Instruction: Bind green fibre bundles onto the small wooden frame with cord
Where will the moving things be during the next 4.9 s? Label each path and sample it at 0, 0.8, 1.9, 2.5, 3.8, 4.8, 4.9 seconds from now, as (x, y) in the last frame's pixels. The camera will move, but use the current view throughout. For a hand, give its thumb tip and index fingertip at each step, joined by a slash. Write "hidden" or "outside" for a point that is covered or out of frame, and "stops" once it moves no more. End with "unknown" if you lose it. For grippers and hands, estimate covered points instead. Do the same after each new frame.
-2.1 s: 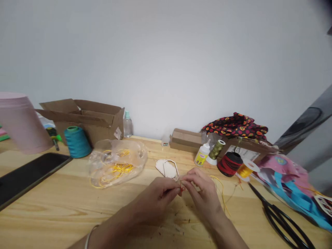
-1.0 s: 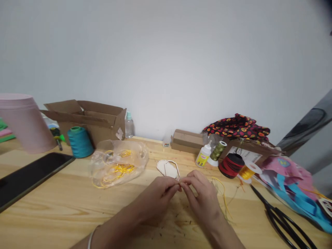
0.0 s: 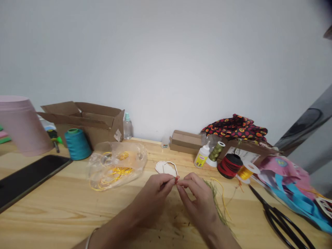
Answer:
small red knotted cord piece: (177, 181) (179, 183) (179, 189) (176, 179) (176, 185) (177, 183) (177, 182)
left hand: (176, 179)/(175, 193) (176, 183)/(175, 197) (178, 190)/(174, 204) (175, 178)/(173, 193) (174, 189)/(182, 195) (177, 182)/(181, 191) (177, 180)/(180, 190)

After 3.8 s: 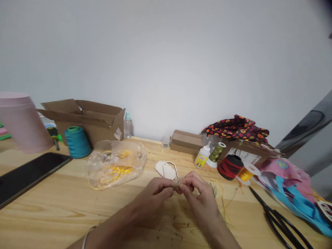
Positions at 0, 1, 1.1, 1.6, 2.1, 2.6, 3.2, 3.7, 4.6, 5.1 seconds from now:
left hand: (174, 189)/(182, 196) (177, 182)/(180, 192) (177, 181)/(180, 191) (176, 179)/(178, 187) (179, 182)/(179, 194) (178, 183)/(179, 193) (180, 185)/(179, 199) (177, 182)/(178, 194) (179, 186)/(181, 198) (181, 188)/(176, 204)
right hand: (181, 184)/(179, 192) (182, 184)/(178, 186) (182, 184)/(178, 186) (183, 184)/(179, 182) (182, 186)/(178, 185) (182, 184)/(177, 184) (181, 186)/(177, 188) (181, 185)/(177, 186) (178, 186)/(179, 189) (179, 184)/(180, 190)

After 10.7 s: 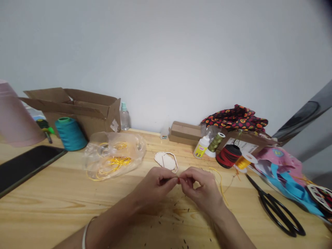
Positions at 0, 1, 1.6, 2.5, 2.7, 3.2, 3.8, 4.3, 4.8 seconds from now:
left hand: (179, 179)/(181, 191) (178, 179)/(178, 190) (176, 183)/(176, 194) (179, 180)/(178, 190) (178, 180)/(178, 190) (177, 181)/(177, 192) (178, 183)/(173, 196) (178, 178)/(181, 186) (179, 178)/(179, 191)
right hand: (183, 179)/(180, 183) (179, 177)/(176, 179) (180, 183)/(177, 185) (178, 179)/(177, 177) (178, 179)/(176, 179) (179, 180)/(177, 183) (182, 182)/(181, 183) (183, 180)/(180, 184) (183, 176)/(180, 176)

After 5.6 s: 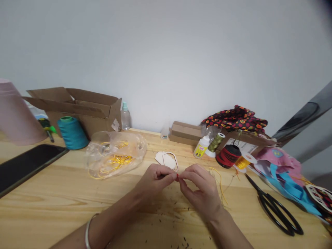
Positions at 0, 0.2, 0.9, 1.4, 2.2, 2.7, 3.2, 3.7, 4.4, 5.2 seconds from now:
left hand: (178, 176)/(176, 189) (179, 175)/(178, 187) (179, 177)/(181, 187) (179, 178)/(180, 188) (178, 179)/(180, 188) (176, 183)/(170, 195) (176, 181)/(177, 190) (177, 179)/(179, 188) (180, 180)/(181, 190) (176, 180)/(177, 189)

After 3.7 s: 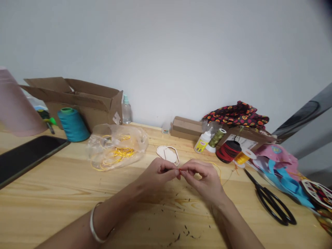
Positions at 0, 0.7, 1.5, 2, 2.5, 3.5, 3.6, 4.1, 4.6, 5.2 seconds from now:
left hand: (179, 172)/(181, 180) (182, 172)/(183, 182) (179, 172)/(180, 181) (179, 175)/(178, 184) (180, 175)/(179, 184) (180, 172)/(183, 179) (180, 171)/(183, 178) (180, 168)/(177, 180) (181, 168)/(175, 179) (179, 164)/(179, 172)
right hand: (183, 172)/(179, 172) (182, 170)/(181, 175) (183, 169)/(181, 171) (183, 172)/(182, 175) (183, 172)/(182, 176) (185, 174)/(180, 175) (185, 174)/(179, 174) (185, 175)/(179, 173) (185, 175)/(178, 174) (184, 165)/(179, 168)

